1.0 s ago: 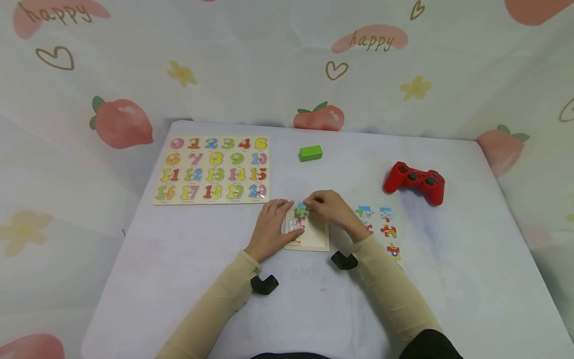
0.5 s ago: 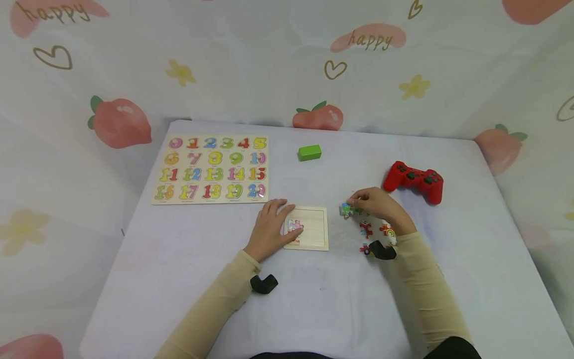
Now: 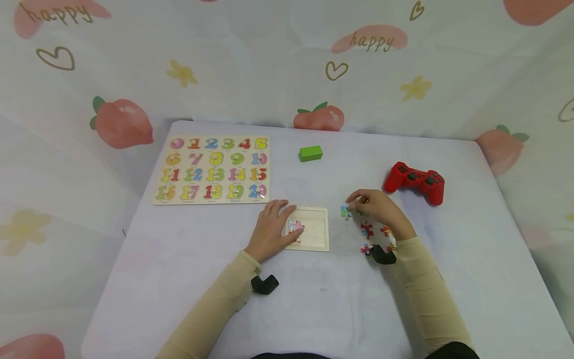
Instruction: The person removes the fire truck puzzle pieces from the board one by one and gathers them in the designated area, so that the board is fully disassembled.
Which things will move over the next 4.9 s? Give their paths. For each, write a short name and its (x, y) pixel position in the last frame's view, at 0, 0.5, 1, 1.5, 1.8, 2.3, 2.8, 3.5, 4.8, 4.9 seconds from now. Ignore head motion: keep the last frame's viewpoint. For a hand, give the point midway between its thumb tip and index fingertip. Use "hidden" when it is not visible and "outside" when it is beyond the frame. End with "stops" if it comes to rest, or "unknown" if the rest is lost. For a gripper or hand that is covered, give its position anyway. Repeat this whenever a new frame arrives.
fire truck window puzzle piece: (295, 224) (295, 224) (295, 224) (295, 224) (295, 224) (295, 224) (294, 227) (294, 227) (317, 220) (330, 219)
right hand: (348, 206) (345, 209) (344, 209) (345, 211) (343, 207) (302, 225) (297, 227) (295, 223) (319, 216) (332, 214)

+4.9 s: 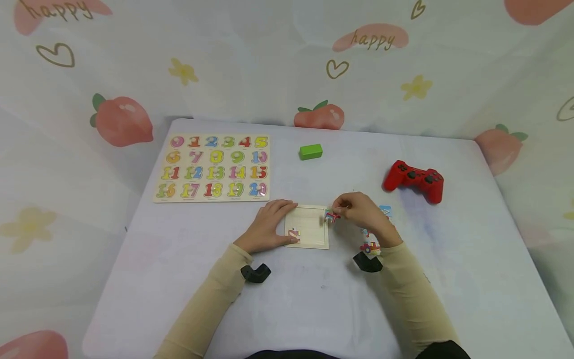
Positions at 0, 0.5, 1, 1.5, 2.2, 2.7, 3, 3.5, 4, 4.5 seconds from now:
fire truck window puzzle piece: (330, 216) (349, 229) stops
red and yellow puzzle piece: (294, 235) (294, 235) (294, 235) (294, 235) (294, 235) (294, 236) (294, 236) (329, 228) (349, 247) (349, 247)
right hand: (332, 212) (351, 223) (349, 225) (351, 220) (300, 238) (296, 235) (296, 234) (335, 225) (355, 245) (352, 244)

